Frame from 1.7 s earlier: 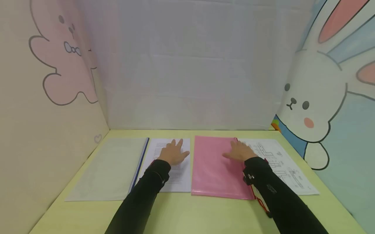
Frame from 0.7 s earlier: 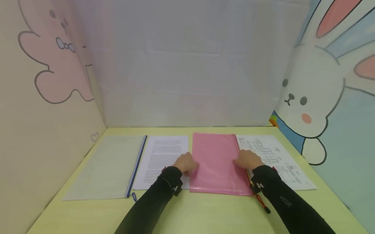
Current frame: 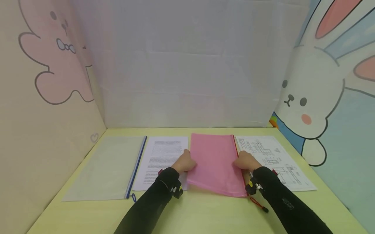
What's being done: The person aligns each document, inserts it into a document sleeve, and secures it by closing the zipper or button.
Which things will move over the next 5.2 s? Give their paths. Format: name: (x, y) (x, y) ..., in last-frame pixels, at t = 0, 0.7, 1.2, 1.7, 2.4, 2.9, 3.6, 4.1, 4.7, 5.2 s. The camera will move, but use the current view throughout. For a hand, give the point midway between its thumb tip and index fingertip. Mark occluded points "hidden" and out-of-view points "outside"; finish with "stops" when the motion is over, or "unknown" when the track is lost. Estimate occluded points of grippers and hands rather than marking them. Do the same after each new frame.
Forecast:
pink document sleeve with red zipper: (215, 162) (202, 162) (194, 161) (188, 159) (188, 163) (191, 165) (188, 166) stops
left hand: (190, 160) (178, 155) (168, 154) (164, 154) (165, 158) (177, 167) (194, 191) stops
right hand: (236, 163) (222, 163) (212, 172) (207, 188) (212, 201) (204, 207) (201, 209) (200, 209) (198, 207) (199, 206)

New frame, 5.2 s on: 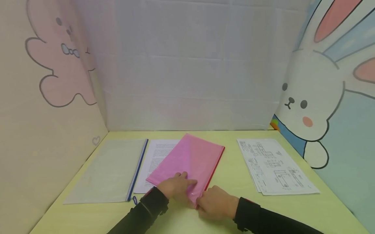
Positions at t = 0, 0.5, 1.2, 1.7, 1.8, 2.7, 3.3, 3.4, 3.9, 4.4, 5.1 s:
right hand: (201, 208) (203, 206) (204, 203) (204, 202) (205, 200) (206, 197) (207, 194) (207, 194) (207, 192) (208, 190) (210, 187)

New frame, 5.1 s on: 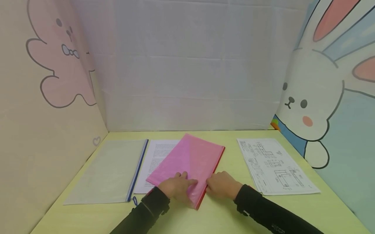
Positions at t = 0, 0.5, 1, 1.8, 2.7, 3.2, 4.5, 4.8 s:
right hand: (210, 188) (210, 187) (212, 184) (214, 182) (214, 180) (215, 176) (218, 172) (219, 175)

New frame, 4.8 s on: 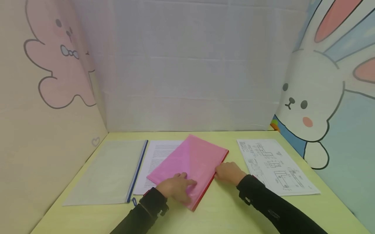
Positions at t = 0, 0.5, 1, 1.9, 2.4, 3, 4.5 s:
right hand: (218, 175) (218, 186) (217, 190) (221, 187) (220, 187) (224, 184) (227, 182)

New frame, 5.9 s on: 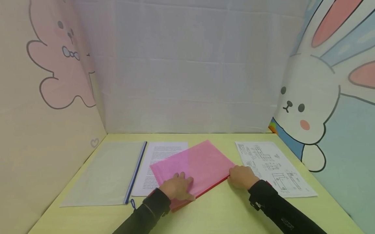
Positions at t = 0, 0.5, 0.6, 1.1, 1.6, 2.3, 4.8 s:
right hand: (232, 179) (233, 179) (234, 178) (235, 178) (237, 177) (240, 174) (281, 170)

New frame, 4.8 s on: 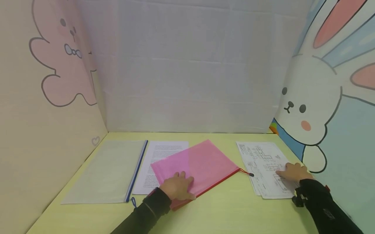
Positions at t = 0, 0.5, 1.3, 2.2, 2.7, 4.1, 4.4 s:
pink document sleeve with red zipper: (195, 171) (192, 170) (185, 170) (180, 169) (179, 168) stops
stack of white sheets with technical drawings: (270, 168) (270, 168) (272, 168) (271, 168) (270, 167) (255, 162) (256, 161)
right hand: (282, 171) (283, 172) (282, 174) (282, 173) (282, 173) (269, 167) (268, 166)

